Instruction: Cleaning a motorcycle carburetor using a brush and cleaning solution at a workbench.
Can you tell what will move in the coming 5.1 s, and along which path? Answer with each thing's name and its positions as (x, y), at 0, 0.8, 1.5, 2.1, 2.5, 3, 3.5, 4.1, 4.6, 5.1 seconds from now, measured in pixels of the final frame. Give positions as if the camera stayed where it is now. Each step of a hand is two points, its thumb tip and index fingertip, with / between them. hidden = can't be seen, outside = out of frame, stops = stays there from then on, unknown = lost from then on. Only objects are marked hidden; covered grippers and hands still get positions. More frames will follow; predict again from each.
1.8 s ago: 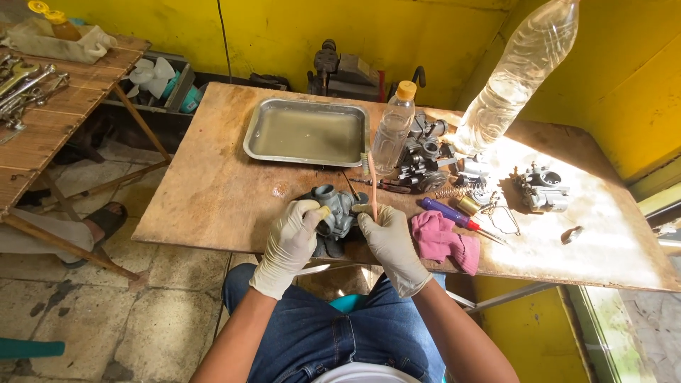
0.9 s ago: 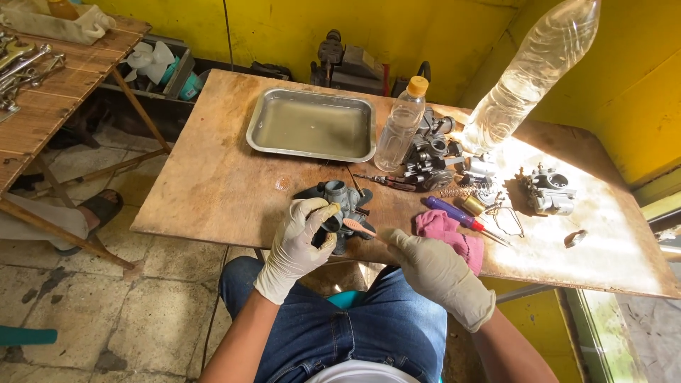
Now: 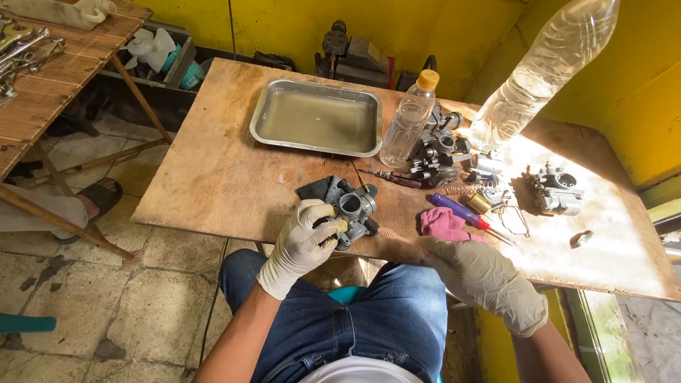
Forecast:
grey metal carburetor body: (350, 212) (353, 215) (351, 216) (348, 215) (349, 211) (344, 206) (343, 203) (345, 204) (354, 197) (357, 196)
peach toothbrush: (404, 240) (363, 196) (381, 205) stops
thin metal pick: (359, 176) (359, 176) (359, 176) (359, 176) (362, 181) (414, 226) (388, 235) (382, 236) (383, 224) (385, 218)
left hand: (330, 228)/(343, 225) (330, 228)/(344, 226) (326, 225)/(340, 226) (326, 226)/(336, 228) (326, 226)/(338, 226) (328, 227)/(341, 212) (329, 226)/(341, 210) (343, 225)/(341, 211) (358, 211)/(353, 200) (358, 211)/(357, 197)
right hand: (433, 261)/(423, 245) (377, 226)/(374, 217) (503, 217)/(496, 207) (380, 205)/(385, 205) (364, 188)/(367, 189) (417, 231)/(410, 221) (388, 241)/(386, 233) (391, 242)/(387, 234) (384, 236)/(387, 226) (380, 226)/(377, 221)

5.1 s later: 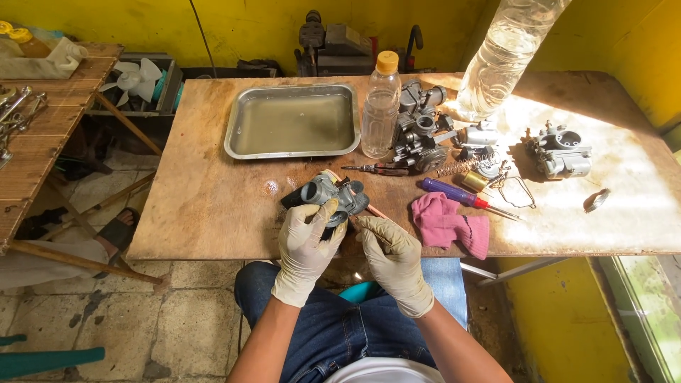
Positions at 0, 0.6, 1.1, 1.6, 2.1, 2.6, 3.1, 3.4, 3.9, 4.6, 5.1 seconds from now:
thin metal pick: (360, 220) (355, 217) (354, 218) (364, 224) (360, 233) (365, 237) (371, 239) stops
left hand: (339, 213)/(333, 201) (337, 215)/(333, 204) (336, 216)/(335, 206) (338, 217)/(335, 208) (338, 220)/(337, 213) (348, 221)/(337, 226) (349, 225)/(335, 232) (352, 226)/(338, 235) (350, 225)/(336, 236) stops
right hand: (363, 226)/(358, 222) (361, 217)/(357, 214) (359, 222)/(354, 217) (363, 221)/(360, 222) (358, 228)/(355, 227) (364, 231)/(361, 231) (369, 230)/(368, 233) (368, 230)/(366, 236) (375, 231)/(374, 226) (371, 228)/(371, 229) (365, 232)/(365, 232)

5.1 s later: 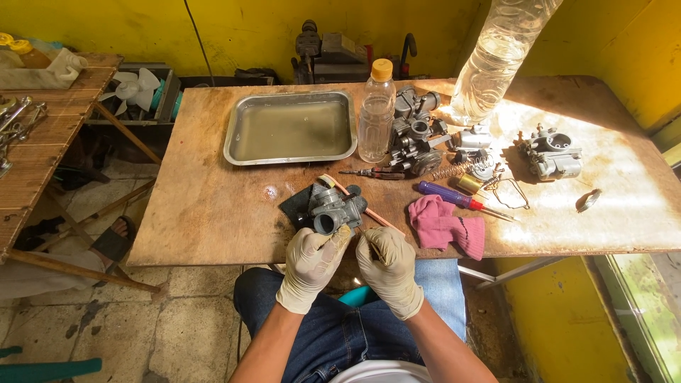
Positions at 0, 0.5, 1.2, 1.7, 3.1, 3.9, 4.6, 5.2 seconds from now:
thin metal pick: (368, 240) (364, 242) (388, 234) (376, 239) (373, 240) (366, 240) (376, 239) (370, 241)
left hand: (346, 228)/(333, 241) (344, 229)/(336, 240) (345, 230)/(338, 236) (346, 228)/(339, 224) (343, 228)/(338, 234) (342, 227)/(337, 233) (345, 229)/(340, 235) (345, 229)/(343, 233)
right hand: (362, 234)/(363, 235) (358, 231)/(367, 229) (378, 228)/(373, 233) (369, 231)/(366, 231) stops

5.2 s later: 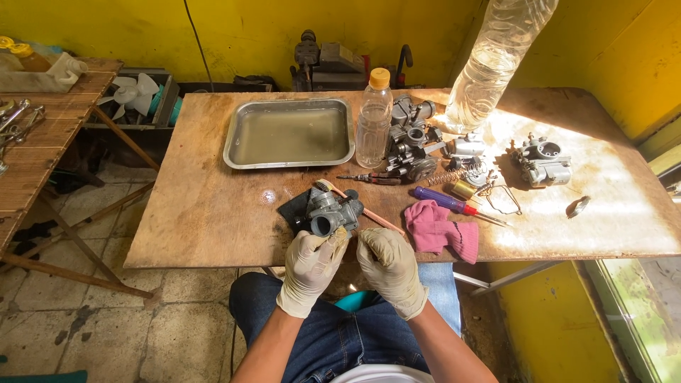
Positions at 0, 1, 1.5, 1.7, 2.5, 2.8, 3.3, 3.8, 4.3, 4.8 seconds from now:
peach toothbrush: (367, 212) (369, 213) (356, 197) (354, 186) (353, 181) (369, 176) (381, 231) (378, 237) (389, 216) (364, 199)
thin metal pick: (367, 245) hidden hidden hidden hidden hidden (378, 221) (378, 221) (378, 221) hidden
left hand: (343, 232)/(341, 236) (342, 232)/(333, 226) (341, 232)/(333, 225) (340, 232)/(333, 226) (341, 232)/(332, 227) (341, 232)/(332, 227) (343, 230)/(329, 222) (342, 231)/(330, 222) stops
right hand: (363, 235)/(360, 237) (396, 219)/(387, 212) (374, 212)/(379, 213) (372, 201)/(372, 202) (367, 197)/(359, 197) (369, 190)/(359, 191) (399, 266)/(391, 243) (398, 270)/(396, 248) (416, 248)/(406, 225) (374, 224)/(375, 209)

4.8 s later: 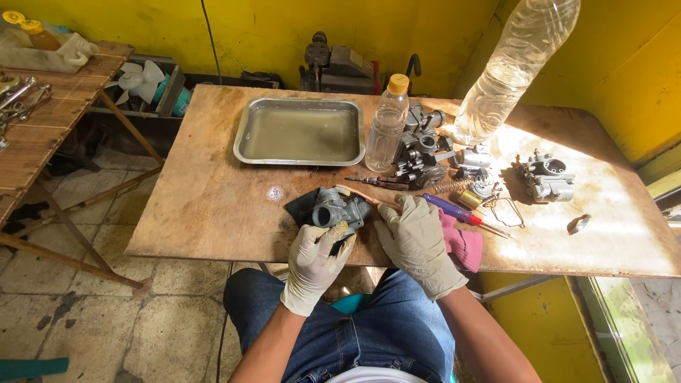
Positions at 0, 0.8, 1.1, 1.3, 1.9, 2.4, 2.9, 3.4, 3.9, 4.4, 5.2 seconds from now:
thin metal pick: hidden hidden hidden hidden (404, 232) (374, 228) (367, 231) stops
left hand: (350, 233)/(343, 226) (350, 233)/(344, 229) (350, 234)/(345, 228) (350, 233)/(344, 227) (352, 234)/(347, 231) (349, 234)/(347, 232) (349, 235)/(347, 237) stops
right hand: (380, 227)/(382, 213) (395, 233)/(397, 232) (382, 229)/(384, 226) (389, 227)/(390, 225) (394, 227)/(400, 208) (374, 234)/(375, 225) (368, 233)/(366, 229) (364, 237)/(362, 234) (376, 237)/(376, 234) (377, 239)/(376, 234) (371, 238)/(370, 233)

